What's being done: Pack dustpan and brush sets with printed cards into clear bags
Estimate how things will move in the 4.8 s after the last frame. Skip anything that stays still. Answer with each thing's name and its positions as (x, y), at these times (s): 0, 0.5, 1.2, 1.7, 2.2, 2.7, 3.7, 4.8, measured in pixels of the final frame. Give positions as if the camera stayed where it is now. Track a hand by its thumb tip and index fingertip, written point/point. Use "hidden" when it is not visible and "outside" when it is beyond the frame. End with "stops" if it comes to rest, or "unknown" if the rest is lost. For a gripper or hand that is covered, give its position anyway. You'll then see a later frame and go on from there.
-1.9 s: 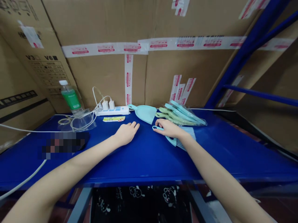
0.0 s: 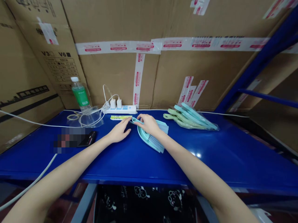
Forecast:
light blue dustpan: (152, 133) (151, 132) (151, 130) (151, 132) (149, 135) (149, 136) (149, 138) (147, 140)
light blue hand brush: (149, 135) (149, 133) (148, 131) (147, 132) (146, 136) (146, 136) (145, 139) (144, 139)
left hand: (129, 129)/(133, 118) (127, 128)/(132, 123) (127, 123)/(129, 120) (128, 123)/(129, 125) (129, 125)/(128, 131) (129, 126)/(131, 131) (132, 129)/(134, 132) (132, 132)/(132, 133)
right hand: (134, 123)/(136, 121) (140, 132)/(140, 122) (138, 132)/(137, 120) (138, 135)/(137, 120) (135, 137)/(130, 126) (140, 137)/(136, 124) (140, 138)/(136, 125) (142, 136)/(139, 124)

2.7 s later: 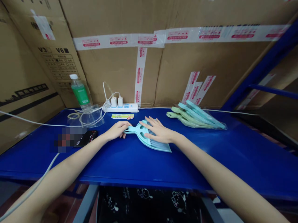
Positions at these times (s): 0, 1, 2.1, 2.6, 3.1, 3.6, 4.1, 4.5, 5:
light blue dustpan: (152, 136) (152, 138) (150, 140) (148, 143) (147, 145) stops
light blue hand brush: (149, 136) (148, 138) (147, 139) (144, 141) stops
yellow printed card: (122, 116) (122, 116) (122, 116) (122, 116) (122, 116) (121, 116) (130, 116) (148, 123) (153, 133)
left hand: (130, 125)/(133, 130) (134, 129)/(136, 132) (134, 132)/(134, 133) (130, 135)/(129, 136) (133, 136)/(127, 142) stops
right hand: (142, 136)/(138, 123) (142, 138)/(138, 124) (145, 136)/(141, 123) (149, 131)/(144, 123) (149, 127)/(142, 125) (135, 117)/(131, 118) (139, 119)/(138, 119) (155, 126)/(156, 129) (152, 142)/(154, 146)

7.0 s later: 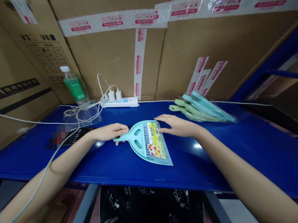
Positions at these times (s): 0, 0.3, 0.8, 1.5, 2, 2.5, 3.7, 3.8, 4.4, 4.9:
light blue dustpan: (147, 142) (147, 142) (148, 143) (148, 143) (148, 143) (149, 143) (154, 139) (156, 138) (161, 137) (161, 137)
light blue hand brush: (143, 139) (143, 140) (144, 140) (144, 140) (145, 140) (146, 140) (150, 136) (152, 136) (156, 137) (155, 136)
yellow printed card: (156, 141) (156, 141) (157, 141) (159, 143) (159, 143) (160, 144) (165, 139) (167, 139) (172, 139) (170, 136)
clear plastic bag: (88, 114) (88, 114) (88, 114) (88, 114) (88, 114) (88, 114) (95, 118) (100, 118) (105, 123) (105, 122)
left hand: (131, 133)/(126, 139) (131, 133)/(126, 139) (132, 133)/(128, 140) (132, 133)/(128, 140) (132, 133)/(128, 140) (132, 131)/(126, 139) (114, 130)/(117, 132) (117, 133)/(120, 136) (123, 132)/(124, 135) (117, 130)/(116, 123)
right hand: (156, 131)/(151, 120) (157, 123)/(153, 123) (155, 134)/(151, 124) (157, 139)/(152, 127) (156, 122)/(154, 123) (158, 121)/(156, 126) (161, 118)/(161, 122) (161, 118)/(161, 122) (159, 117)/(162, 122) (158, 119)/(153, 116)

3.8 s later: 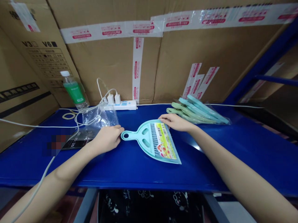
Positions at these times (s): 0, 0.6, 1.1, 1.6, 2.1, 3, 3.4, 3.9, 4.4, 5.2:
light blue dustpan: (155, 141) (159, 140) (159, 140) (159, 140) (158, 141) (151, 136) (149, 133) (146, 137) (147, 136) (149, 136)
light blue hand brush: (151, 139) (154, 139) (154, 139) (153, 140) (153, 140) (148, 135) (146, 131) (142, 134) (144, 135) (146, 134)
yellow printed card: (165, 141) (170, 141) (167, 138) (166, 138) (166, 139) (159, 135) (157, 132) (153, 136) (156, 136) (156, 134)
clear plastic bag: (100, 121) (104, 126) (104, 126) (103, 128) (107, 136) (116, 139) (116, 140) stops
left hand: (116, 136)/(119, 139) (122, 135)/(124, 138) (116, 133)/(115, 126) (115, 131)/(112, 125) (118, 135)/(119, 128) (122, 135)/(128, 125) (122, 135)/(130, 126) (126, 132)/(131, 123) (108, 124)/(111, 119) (103, 126)/(105, 122)
right hand: (159, 120)/(159, 124) (157, 120)/(160, 125) (156, 122)/(151, 119) (156, 122)/(152, 120) (156, 124)/(152, 120) (155, 120)/(152, 115) (156, 118)/(154, 113) (153, 121)/(150, 116) stops

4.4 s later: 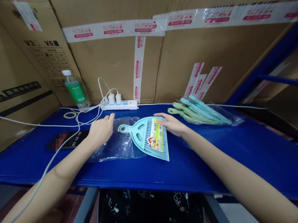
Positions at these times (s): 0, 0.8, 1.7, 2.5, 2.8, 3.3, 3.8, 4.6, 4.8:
light blue dustpan: (148, 136) (150, 136) (146, 139) (146, 138) (146, 138) (141, 138) (133, 137) (127, 136) (128, 137)
light blue hand brush: (144, 134) (146, 134) (142, 137) (143, 137) (142, 136) (137, 136) (129, 134) (124, 134) (126, 133)
yellow printed card: (156, 136) (157, 134) (155, 137) (154, 138) (152, 137) (147, 137) (140, 136) (134, 136) (134, 136)
clear plastic bag: (116, 140) (118, 140) (130, 141) (131, 140) stops
left hand: (109, 123)/(111, 118) (104, 125)/(105, 121) (115, 127)/(118, 117) (115, 129)/(119, 116) (115, 130)/(119, 118) (109, 128)/(115, 121) (102, 125)/(107, 124) (101, 123)/(106, 123) (122, 132)/(125, 130)

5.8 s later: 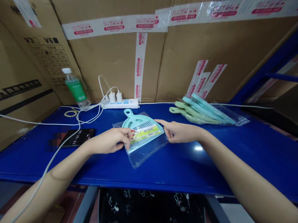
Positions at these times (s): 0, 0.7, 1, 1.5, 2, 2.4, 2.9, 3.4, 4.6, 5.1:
light blue dustpan: (140, 129) (140, 129) (140, 129) (140, 129) (139, 129) (140, 129) (140, 130) (141, 130) (147, 129) (147, 129)
light blue hand brush: (138, 125) (140, 125) (140, 125) (140, 125) (139, 125) (140, 125) (140, 125) (141, 125) (147, 125) (147, 125)
left hand: (125, 144)/(128, 153) (118, 131)/(123, 137) (134, 142)/(136, 144) (137, 143)/(139, 136) (140, 148)/(136, 138) (140, 145)/(138, 139) (130, 140)/(131, 139) (130, 141)/(129, 145) (127, 140)/(134, 143) (128, 145)/(128, 148)
right hand: (168, 140)/(150, 125) (157, 140)/(147, 131) (156, 137)/(152, 137) (155, 135)/(155, 137) (157, 136)/(155, 137) (159, 139)/(158, 140) (161, 142)/(161, 143) (155, 140)/(160, 142) (166, 144)/(167, 137) (165, 144)/(166, 138)

